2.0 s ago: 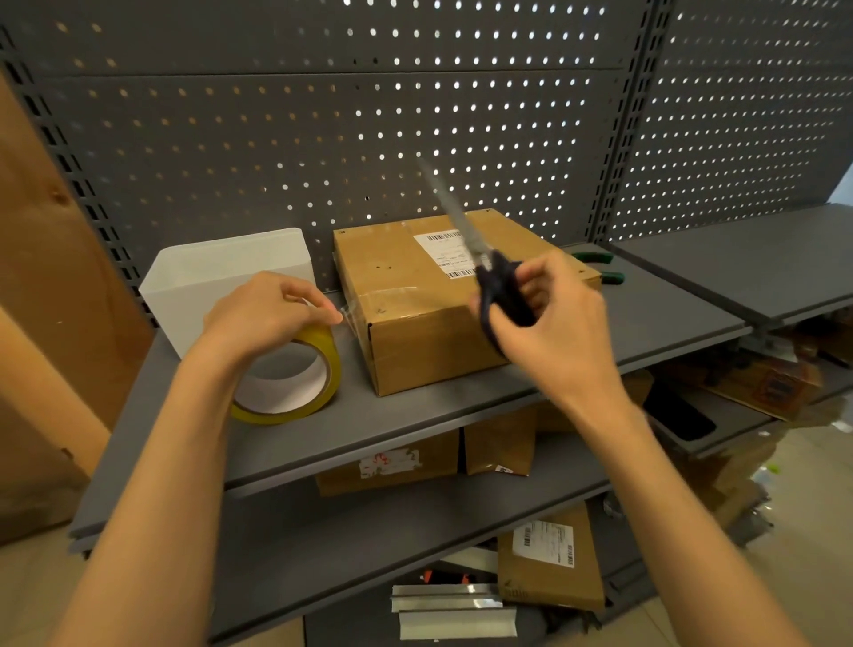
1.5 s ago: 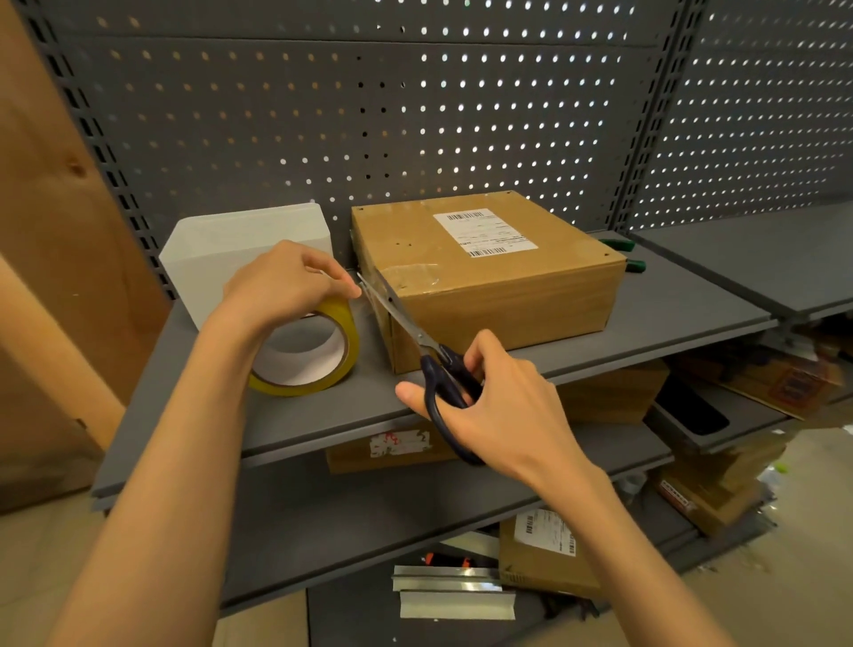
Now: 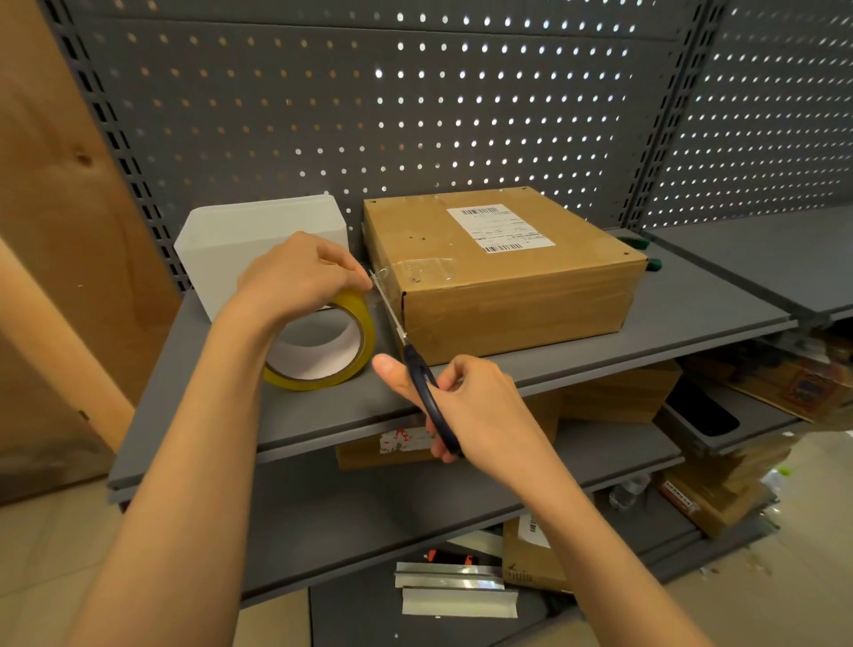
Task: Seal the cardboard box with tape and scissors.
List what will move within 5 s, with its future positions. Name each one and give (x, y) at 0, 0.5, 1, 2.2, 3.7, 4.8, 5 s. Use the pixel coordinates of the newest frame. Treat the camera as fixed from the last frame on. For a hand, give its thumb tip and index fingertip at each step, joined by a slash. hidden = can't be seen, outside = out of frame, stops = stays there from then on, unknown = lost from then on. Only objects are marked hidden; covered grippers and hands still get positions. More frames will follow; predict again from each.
dark-handled scissors: (413, 358) (408, 353) (409, 357) (675, 229) (665, 312) stops
yellow tape roll: (317, 340) (314, 341) (313, 341) (305, 341) (316, 303) (297, 332) (297, 332)
left hand: (374, 276)/(374, 286) (370, 274)/(373, 285) (367, 274)/(362, 269) (340, 266)/(315, 298) (344, 287)/(320, 281) (411, 316)/(391, 235) (411, 321)/(381, 257)
right hand: (390, 365)/(434, 396) (385, 367)/(423, 396) (404, 381)/(432, 397) (667, 251)/(672, 246) (567, 192)/(550, 177) (408, 296)/(394, 246) (402, 308)/(399, 247)

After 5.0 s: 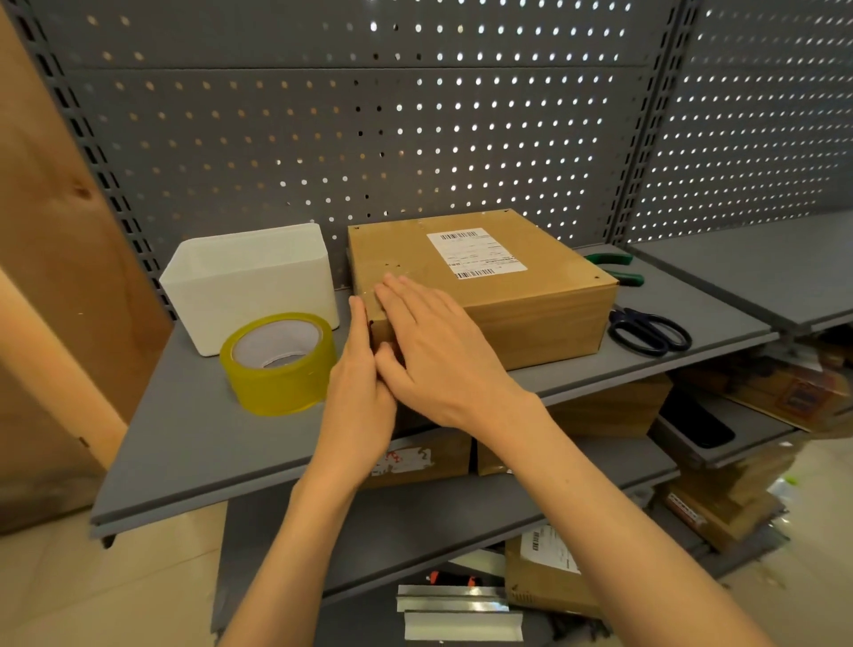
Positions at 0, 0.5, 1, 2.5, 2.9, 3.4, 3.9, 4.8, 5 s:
yellow tape roll: (279, 362) (279, 362) (279, 362) (279, 362) (279, 362) (285, 358) (298, 312) (700, 366) (714, 368)
left hand: (390, 347)/(359, 286) (368, 315)/(355, 278) (373, 330)/(359, 293) (384, 340)/(365, 321) (349, 343)/(350, 320) (288, 392)/(290, 359) (324, 283)/(313, 310) (706, 323)/(689, 329) (730, 331)/(696, 341)
right hand: (379, 336)/(376, 275) (378, 315)/(371, 283) (383, 322)/(374, 292) (387, 306)/(379, 281) (385, 310)/(378, 277) (364, 317)/(351, 280) (415, 275)/(390, 250) (683, 290)/(656, 265) (681, 299)/(654, 274)

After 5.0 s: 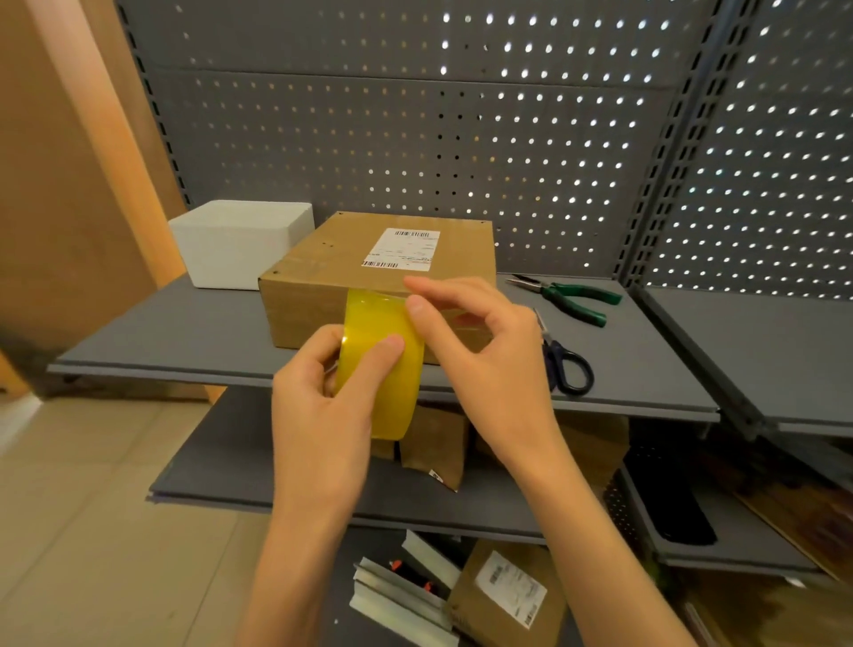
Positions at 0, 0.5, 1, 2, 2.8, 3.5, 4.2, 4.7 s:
yellow tape roll: (381, 363) (361, 346) (310, 343) (418, 328) (488, 346) (512, 328) (477, 212) (478, 220)
left hand: (396, 332)/(399, 342) (386, 323)/(384, 337) (323, 326)/(346, 323) (463, 277)/(438, 302) (492, 281)/(493, 293) (532, 264)/(501, 282) (551, 212)/(485, 190) (546, 233)/(504, 211)
right hand: (412, 303)/(401, 276) (386, 290)/(373, 246) (336, 298)/(325, 280) (431, 255)/(430, 265) (496, 249)/(481, 258) (540, 227)/(542, 234) (540, 268)/(540, 282) (528, 286)/(528, 298)

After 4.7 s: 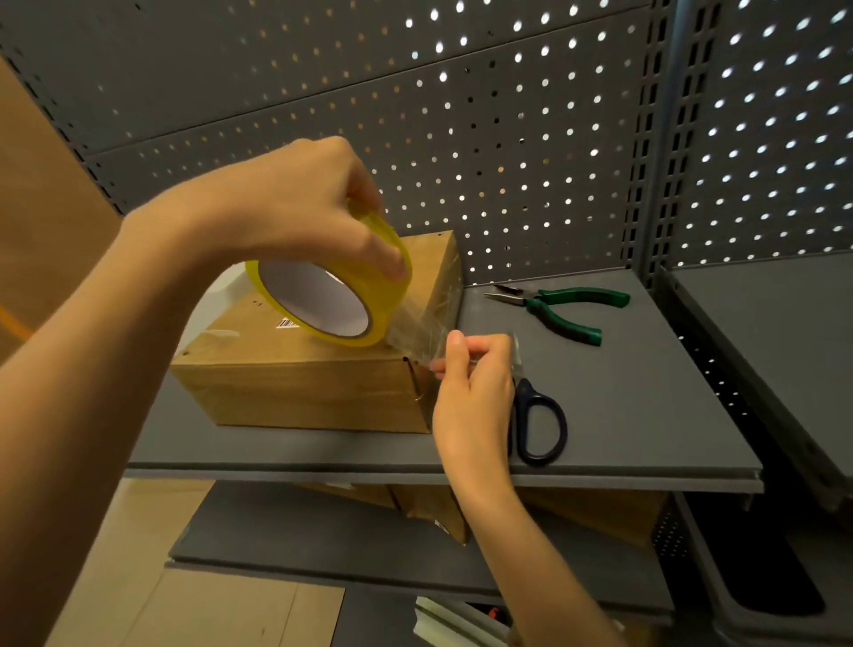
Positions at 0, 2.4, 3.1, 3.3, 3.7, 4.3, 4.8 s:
dark-handled scissors: (529, 400) (529, 400) (529, 400) (529, 400) (491, 406) (512, 382) (504, 325)
yellow tape roll: (328, 277) (273, 306) stops
left hand: (428, 273)/(383, 249) (380, 363)/(377, 299) (365, 300)/(360, 295) (366, 297)/(359, 291) (369, 299)/(372, 292) (369, 300)/(361, 291) (369, 302)/(360, 292)
right hand: (459, 327)/(454, 345) (366, 367)/(408, 302) (368, 367)/(400, 297) (403, 343)/(432, 292) (483, 388)/(515, 365) (514, 387)/(531, 384) (475, 371)/(540, 322)

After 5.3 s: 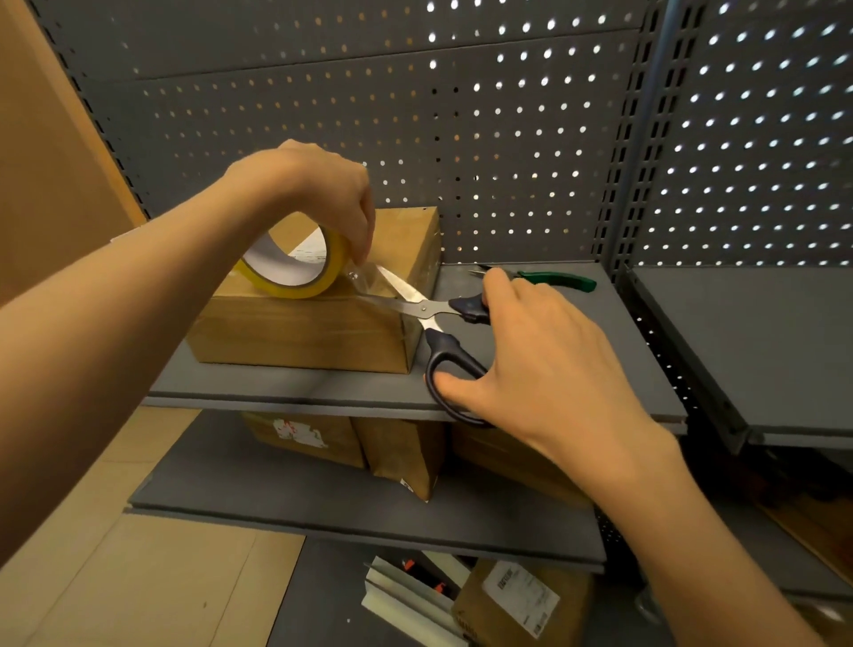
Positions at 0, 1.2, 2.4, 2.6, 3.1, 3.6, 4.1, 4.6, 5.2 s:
dark-handled scissors: (446, 324) (363, 319) (449, 274) (473, 296) (486, 331) (483, 344) (495, 347) (508, 351) (508, 351)
yellow tape roll: (289, 251) (309, 252) (281, 248) (273, 246) (265, 246) (249, 245) (125, 226) (79, 288) (131, 328)
left hand: (376, 252)/(368, 238) (378, 258)/(365, 231) (354, 232)/(349, 223) (347, 218)/(323, 219) (337, 214)/(305, 218) (324, 202)/(292, 209) (170, 162)/(124, 169) (94, 281)/(70, 282) (150, 337)/(131, 330)
right hand: (417, 355)/(475, 307) (373, 310)/(402, 293) (432, 273)/(474, 280) (458, 313)/(496, 310) (490, 345)/(502, 339) (487, 343)/(505, 339) (369, 233)/(374, 226) (244, 263)/(249, 259) (223, 280)/(230, 276)

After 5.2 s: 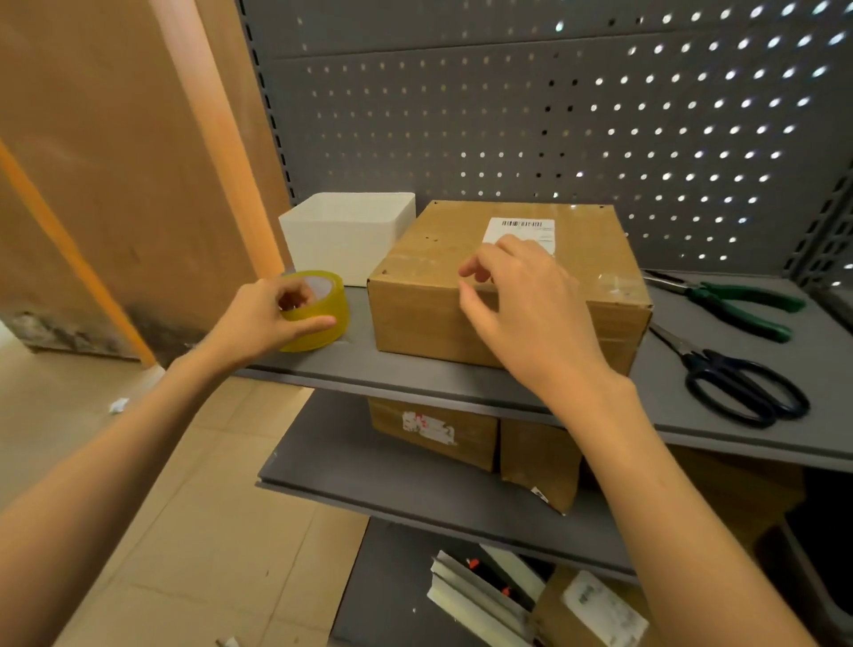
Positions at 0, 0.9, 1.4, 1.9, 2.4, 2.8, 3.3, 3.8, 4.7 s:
yellow tape roll: (309, 310) (289, 310) stops
square cardboard box with shipping label: (509, 280) (509, 280) (509, 280) (509, 280) (509, 280) (509, 280) (509, 280) (499, 281) (521, 210)
left hand: (334, 321)/(313, 313) (650, 328)/(655, 263) (624, 332)/(613, 273) (626, 333)/(630, 292) (646, 320)/(620, 278) (625, 341)/(591, 274) (605, 314)/(547, 272) (409, 257)/(394, 268) (347, 230)/(334, 219)
right hand: (465, 274)/(462, 269) (640, 317)/(660, 260) (617, 343)/(651, 291) (654, 322)/(618, 262) (644, 313)/(652, 235) (604, 366)/(664, 279) (633, 297)/(653, 265) (596, 270)/(607, 283) (618, 280)/(623, 247)

